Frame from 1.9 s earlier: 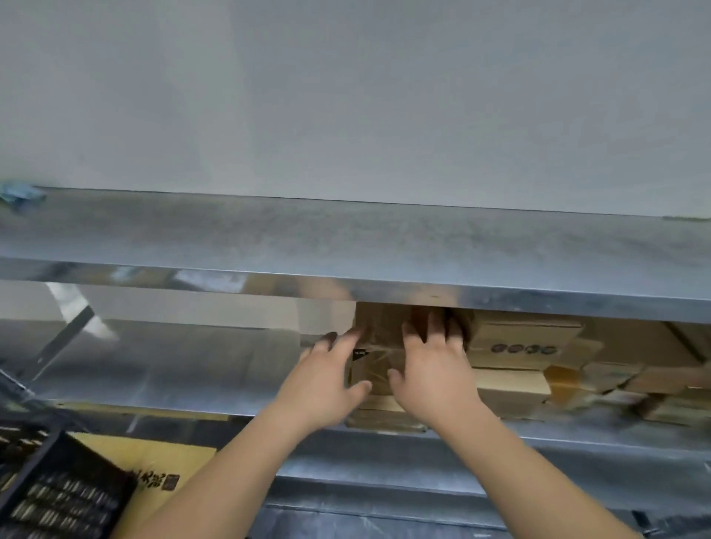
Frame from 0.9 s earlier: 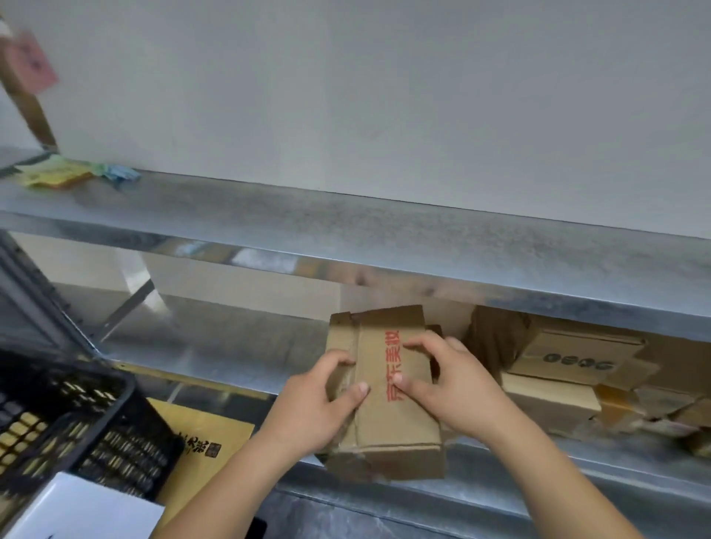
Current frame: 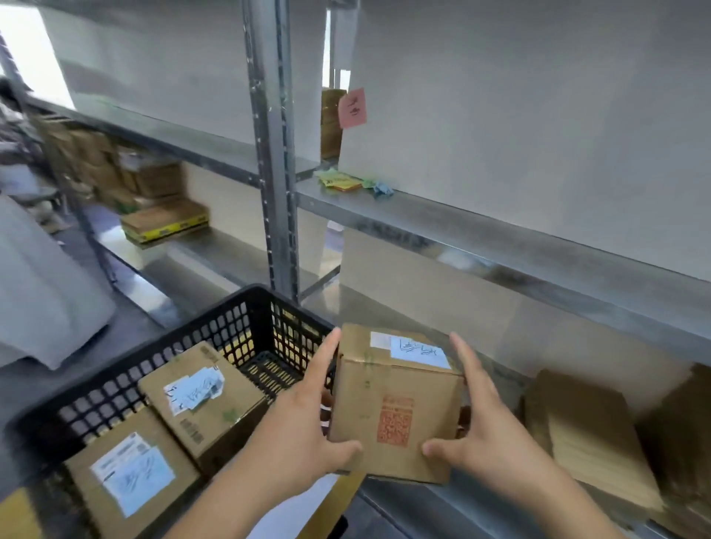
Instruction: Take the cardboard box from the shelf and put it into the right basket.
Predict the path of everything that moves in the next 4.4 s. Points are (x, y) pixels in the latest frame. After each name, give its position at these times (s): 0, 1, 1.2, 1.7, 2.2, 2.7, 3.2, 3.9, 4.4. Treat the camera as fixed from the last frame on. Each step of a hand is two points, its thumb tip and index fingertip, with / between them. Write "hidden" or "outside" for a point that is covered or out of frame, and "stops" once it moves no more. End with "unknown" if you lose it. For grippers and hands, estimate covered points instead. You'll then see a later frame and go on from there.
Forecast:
cardboard box with red lettering and blue note: (397, 402) (353, 341) (315, 323) (272, 324) (258, 342) (264, 353) (271, 356) stops
left hand: (362, 449)/(337, 332) (369, 382)/(336, 332) (339, 352)/(304, 308) (286, 329)/(254, 309) (276, 352)/(249, 341) (276, 374)/(263, 368) (293, 350)/(271, 324) (462, 391)/(453, 349) (580, 467)/(566, 427)
right hand: (421, 452)/(449, 339) (394, 363)/(377, 314) (353, 333)/(335, 291) (297, 320)/(280, 300) (287, 338)/(269, 329) (293, 358)/(272, 353) (303, 337)/(297, 312) (490, 393)/(503, 363) (598, 459)/(614, 443)

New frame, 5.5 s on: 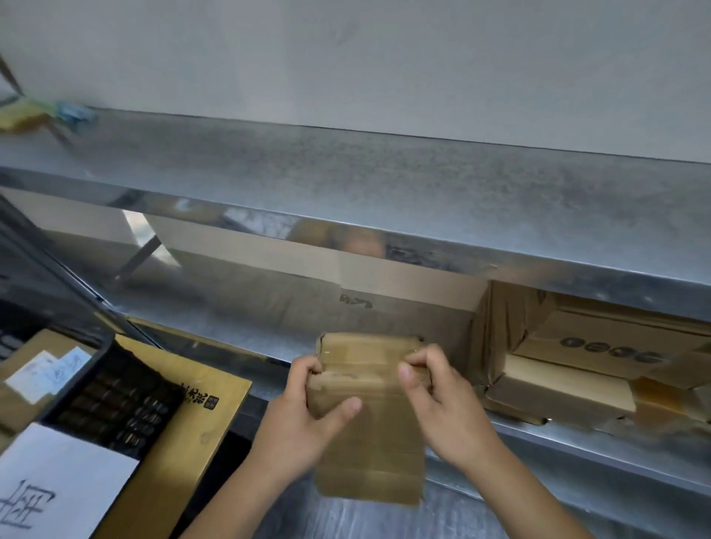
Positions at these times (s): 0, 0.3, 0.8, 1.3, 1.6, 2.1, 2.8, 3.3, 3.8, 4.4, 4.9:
taped cardboard box with yellow note and 1186 label: (370, 417) (301, 396) (193, 401) outside outside outside outside outside outside outside outside
left hand: (359, 399)/(328, 372) (271, 406)/(235, 380) (155, 450)/(142, 448) outside outside outside outside outside outside outside outside
right hand: (401, 366)/(407, 368) (335, 396)/(372, 302) (246, 425)/(237, 392) (44, 467)/outside outside outside outside outside outside outside outside

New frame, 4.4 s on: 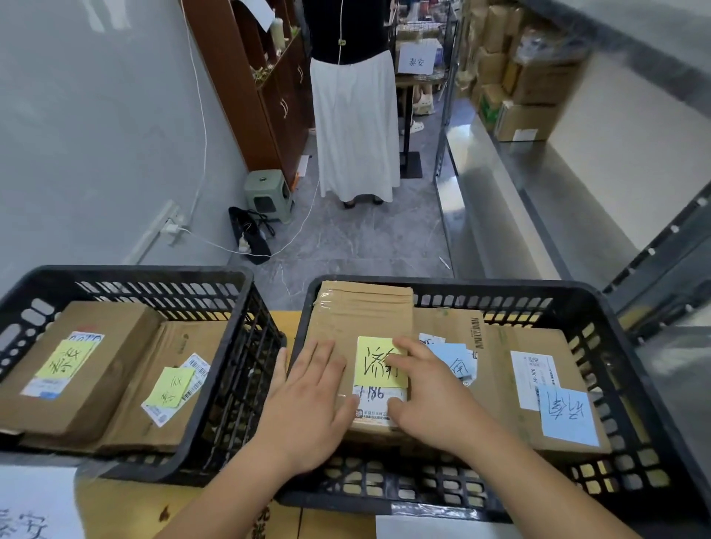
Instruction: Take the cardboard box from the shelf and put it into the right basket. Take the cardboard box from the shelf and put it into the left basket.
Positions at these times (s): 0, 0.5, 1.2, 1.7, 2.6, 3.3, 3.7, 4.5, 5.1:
taped cardboard box with yellow note and 1186 label: (359, 358) (358, 359) (316, 347) stops
left hand: (354, 393)/(343, 356) (352, 393)/(340, 345) outside unknown
right hand: (391, 397)/(385, 349) (397, 397)/(398, 346) outside unknown

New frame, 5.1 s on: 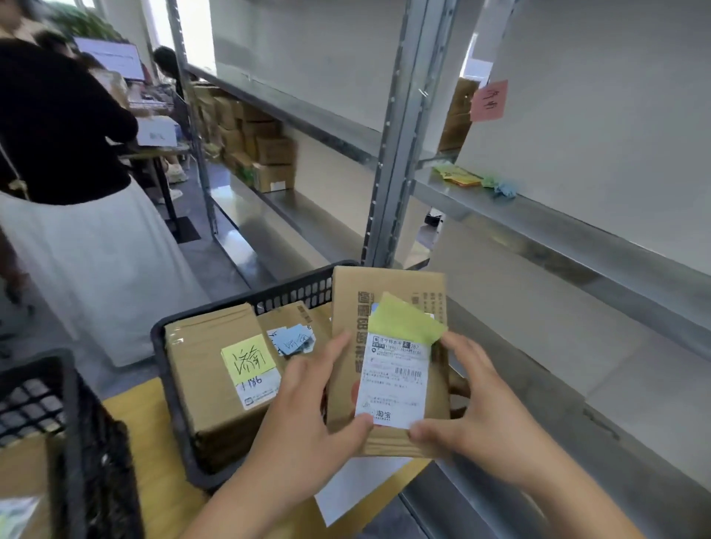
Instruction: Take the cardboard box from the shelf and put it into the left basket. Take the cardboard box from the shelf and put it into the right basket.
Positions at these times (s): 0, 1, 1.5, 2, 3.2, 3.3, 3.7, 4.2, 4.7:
cardboard box with red heart print and yellow note: (389, 361) (268, 322) outside outside outside outside outside hidden hidden
left hand: (375, 413)/(351, 329) (286, 365)/(251, 318) outside outside outside outside outside outside outside
right hand: (413, 439)/(424, 333) (310, 378)/(284, 318) outside outside outside outside outside outside outside

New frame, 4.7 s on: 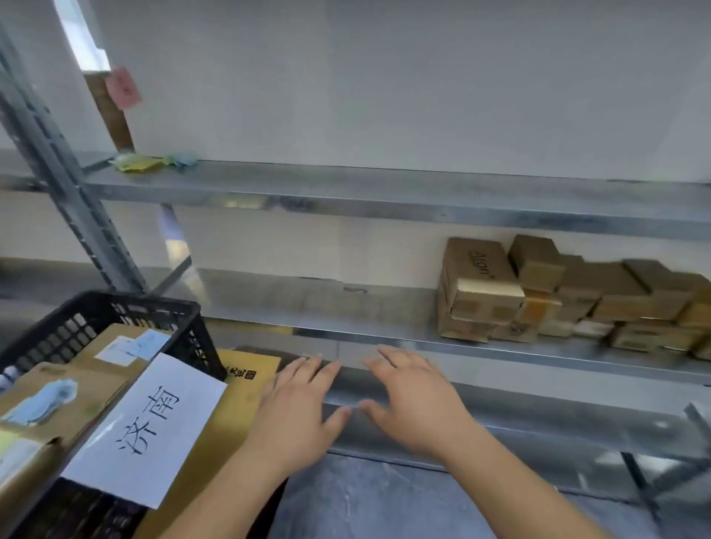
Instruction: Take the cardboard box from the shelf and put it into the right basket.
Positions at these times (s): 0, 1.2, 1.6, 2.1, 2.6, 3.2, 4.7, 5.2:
cardboard box with Algn logo and yellow note: (481, 278) (482, 270) (481, 281) (471, 329) (363, 352) (169, 440) (63, 316) (21, 336)
left hand: (352, 401)/(339, 353) (479, 289)/(474, 275) (472, 301)/(453, 270) (456, 327)/(442, 296) (331, 312)/(292, 289) (172, 534)/(143, 466) (92, 344)/(48, 327) (44, 348)/outside
right hand: (358, 398)/(364, 352) (485, 289)/(492, 277) (492, 305)/(510, 262) (460, 295)/(487, 265) (373, 308)/(395, 309) (239, 470)/(189, 396) (85, 340)/(63, 286) (35, 348)/(15, 300)

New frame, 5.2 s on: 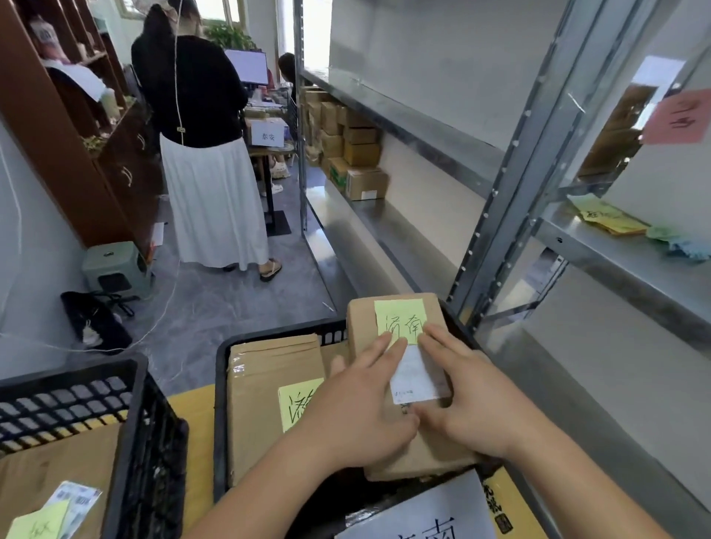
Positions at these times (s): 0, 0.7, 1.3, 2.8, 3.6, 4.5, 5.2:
cardboard box with Algn logo and yellow note: (409, 383) (356, 381) (351, 364) stops
left hand: (415, 413)/(404, 333) (391, 392)/(370, 342) (432, 391)/(410, 351) unknown
right hand: (409, 404)/(421, 324) (387, 389)/(380, 335) (433, 387)/(428, 340) unknown

